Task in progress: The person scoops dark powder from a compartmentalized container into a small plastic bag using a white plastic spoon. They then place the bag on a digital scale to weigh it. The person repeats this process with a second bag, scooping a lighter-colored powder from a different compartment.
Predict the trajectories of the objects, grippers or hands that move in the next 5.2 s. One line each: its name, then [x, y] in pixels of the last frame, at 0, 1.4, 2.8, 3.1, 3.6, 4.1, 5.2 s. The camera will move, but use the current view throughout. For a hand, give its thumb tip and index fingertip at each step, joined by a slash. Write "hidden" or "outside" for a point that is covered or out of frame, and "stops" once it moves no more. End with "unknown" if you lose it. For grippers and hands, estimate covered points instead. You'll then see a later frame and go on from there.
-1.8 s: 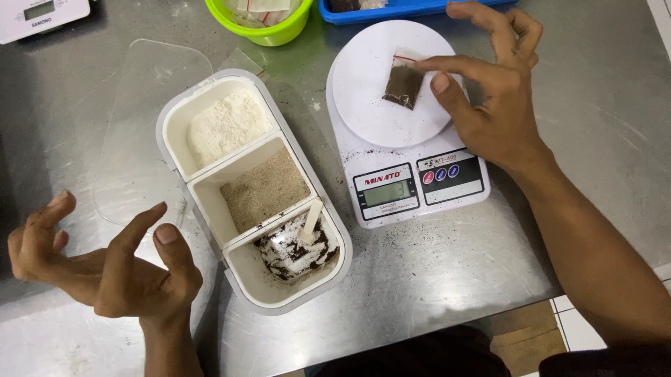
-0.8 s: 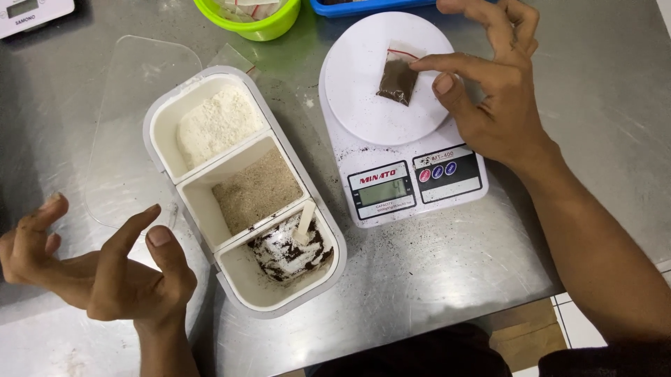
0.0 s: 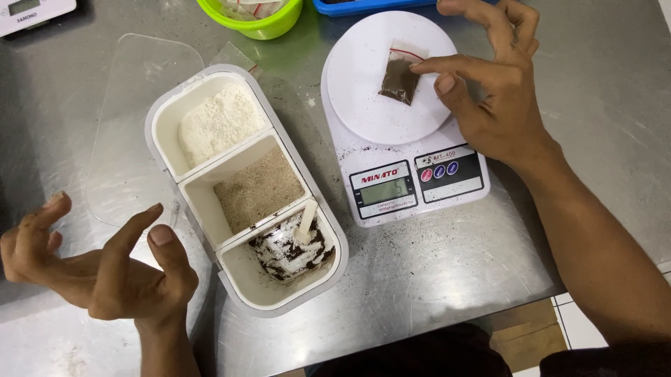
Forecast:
small zip bag of dark powder: [401, 75] [396, 83] outside outside outside stops
left hand: [143, 225]/[154, 211] [120, 247]/[136, 227] [140, 228]/[151, 214] [131, 232]/[143, 215] [106, 265]/[126, 238] [119, 269]/[130, 247] [126, 276]/[127, 247]
right hand: [439, 74]/[415, 65] [400, 69]/[420, 57] outside outside outside [266, 13]/outside outside

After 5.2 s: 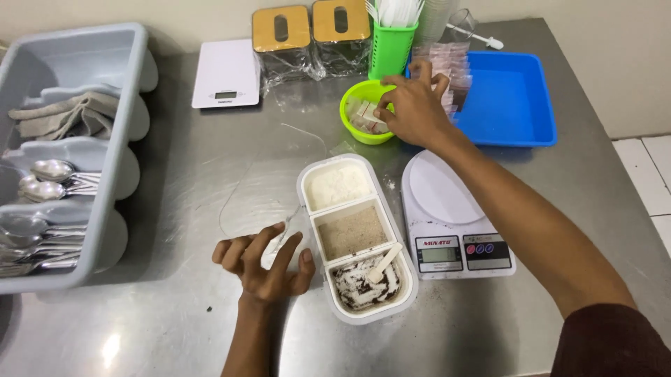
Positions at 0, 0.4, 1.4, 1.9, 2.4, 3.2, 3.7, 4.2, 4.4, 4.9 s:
small clear zip bag for light powder: hidden hidden [373, 106] [394, 106] [343, 178] [338, 185] [335, 187] [334, 178] [333, 173] [324, 169]
right hand: [379, 112]/[381, 113] [365, 129]/[364, 128] [372, 120]/[374, 98] [386, 111]/[388, 104] [360, 172]/[353, 165] [341, 174]/[349, 171] [343, 170]/[345, 155] [337, 166]/[343, 166] [338, 163]/[338, 157] [334, 170]/[335, 155]

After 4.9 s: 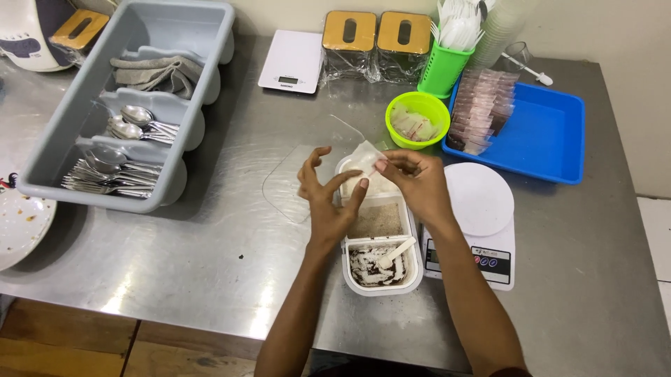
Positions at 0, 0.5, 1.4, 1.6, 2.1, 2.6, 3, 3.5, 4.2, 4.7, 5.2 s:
small clear zip bag for light powder: [364, 163] [386, 199] [389, 213] [396, 221] [390, 224] [397, 226] [394, 234] [396, 223] [391, 223] [383, 215] [361, 202]
left hand: [369, 180]/[361, 173] [390, 217]/[391, 189] [399, 224]/[398, 203] [401, 227]/[401, 213] [401, 227]/[399, 216] [411, 245]/[407, 219] [394, 257]/[409, 223] [369, 251]/[408, 230] [406, 243]/[408, 212] [389, 220]/[391, 197] [379, 209]/[371, 181]
right hand: [372, 165]/[375, 153] [386, 205]/[381, 169] [382, 242]/[393, 222] [375, 247]/[385, 235] [380, 244]/[391, 236] [391, 245]/[386, 226] [407, 254]/[389, 224] [415, 257]/[396, 223] [410, 242]/[402, 230] [413, 235]/[402, 224] [405, 244]/[414, 239]

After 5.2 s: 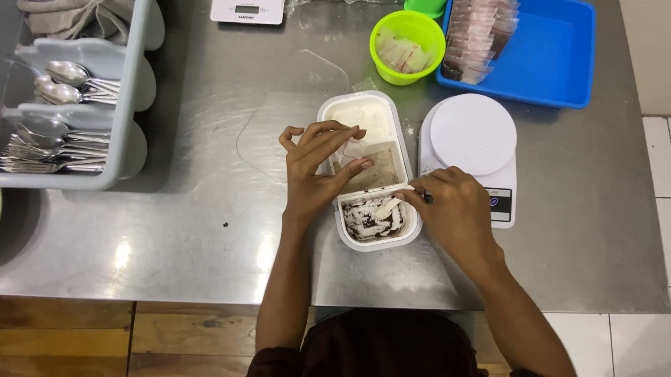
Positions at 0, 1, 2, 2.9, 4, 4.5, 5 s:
small clear zip bag for light powder: [350, 153] [341, 142] [346, 147] [344, 141] [342, 159] [334, 158] [353, 158]
small white plastic spoon: [391, 205] [397, 165] [405, 179] hidden [375, 167] [389, 164] [389, 168]
left hand: [371, 159]/[359, 126] [364, 152]/[348, 120] [369, 154]/[351, 122] [367, 150]/[351, 116] [357, 174]/[360, 143] [354, 173]/[355, 142] [373, 173]/[370, 140]
right hand: [401, 194]/[411, 187] [418, 160]/[418, 159] [426, 181]/[429, 174] [372, 160]/[371, 164] [391, 162]/[387, 156] [414, 163]/[413, 152] [404, 166]/[405, 155]

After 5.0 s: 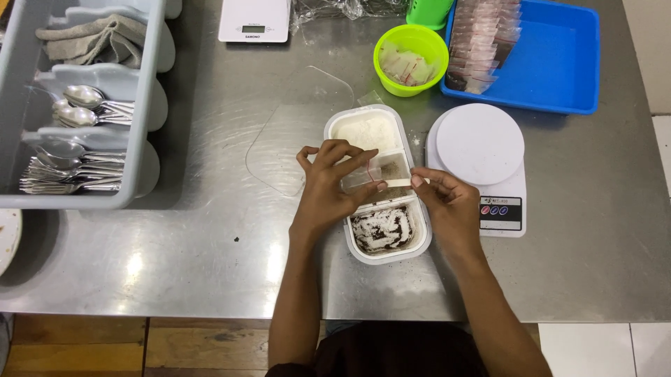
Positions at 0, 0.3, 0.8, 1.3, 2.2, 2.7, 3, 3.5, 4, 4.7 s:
small clear zip bag for light powder: [361, 173] [362, 174] [358, 170] [362, 171] [362, 170] [353, 169] [352, 169] [359, 175] [376, 181] [372, 176]
small white plastic spoon: [397, 182] [400, 185] [402, 183] [403, 183] [399, 183] [400, 184] [401, 179] [413, 173] [401, 182] [382, 184]
left hand: [381, 187]/[377, 155] [380, 184]/[376, 155] [378, 182]/[372, 152] [382, 179]/[374, 151] [382, 179]/[371, 150] [375, 175]/[364, 147] [375, 176]/[363, 147] [377, 188]/[372, 157] [399, 194]/[395, 164] [385, 175]/[370, 185]
right hand: [412, 179]/[412, 168] [415, 181]/[414, 170] [422, 180]/[422, 170] [423, 181]/[421, 171] [417, 182]/[416, 171] [422, 182]/[421, 171] [425, 178]/[424, 168] [441, 172]/[440, 162] [417, 184]/[410, 175] [413, 189]/[403, 192]

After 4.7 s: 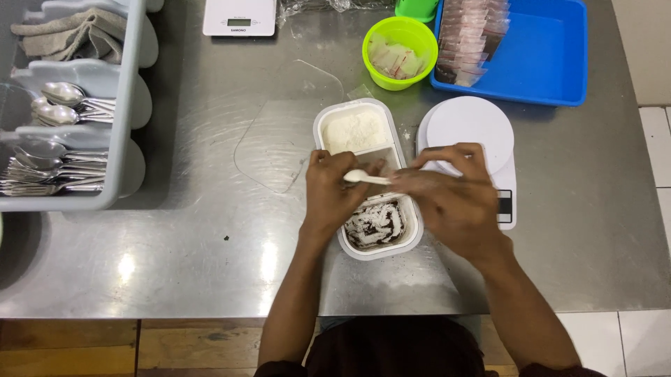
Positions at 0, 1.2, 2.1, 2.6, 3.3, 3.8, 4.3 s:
small clear zip bag for light powder: [362, 171] [352, 169] [346, 170] [336, 168] [319, 164] [362, 180] [451, 153]
small white plastic spoon: [371, 179] [390, 175] [403, 168] [376, 180] [384, 173] [391, 174] [399, 175]
left hand: [375, 169]/[360, 180] [382, 170]/[356, 153] [369, 159]/[351, 167] [374, 184]/[368, 175] [327, 150]/[343, 130] [377, 196]/[378, 134] [384, 179]/[390, 200]
right hand: [402, 183]/[392, 186] [412, 174]/[408, 165] [430, 170]/[427, 160] [388, 181]/[384, 165] [403, 169]/[402, 155] [365, 180]/[359, 177] [460, 151]/[469, 151]

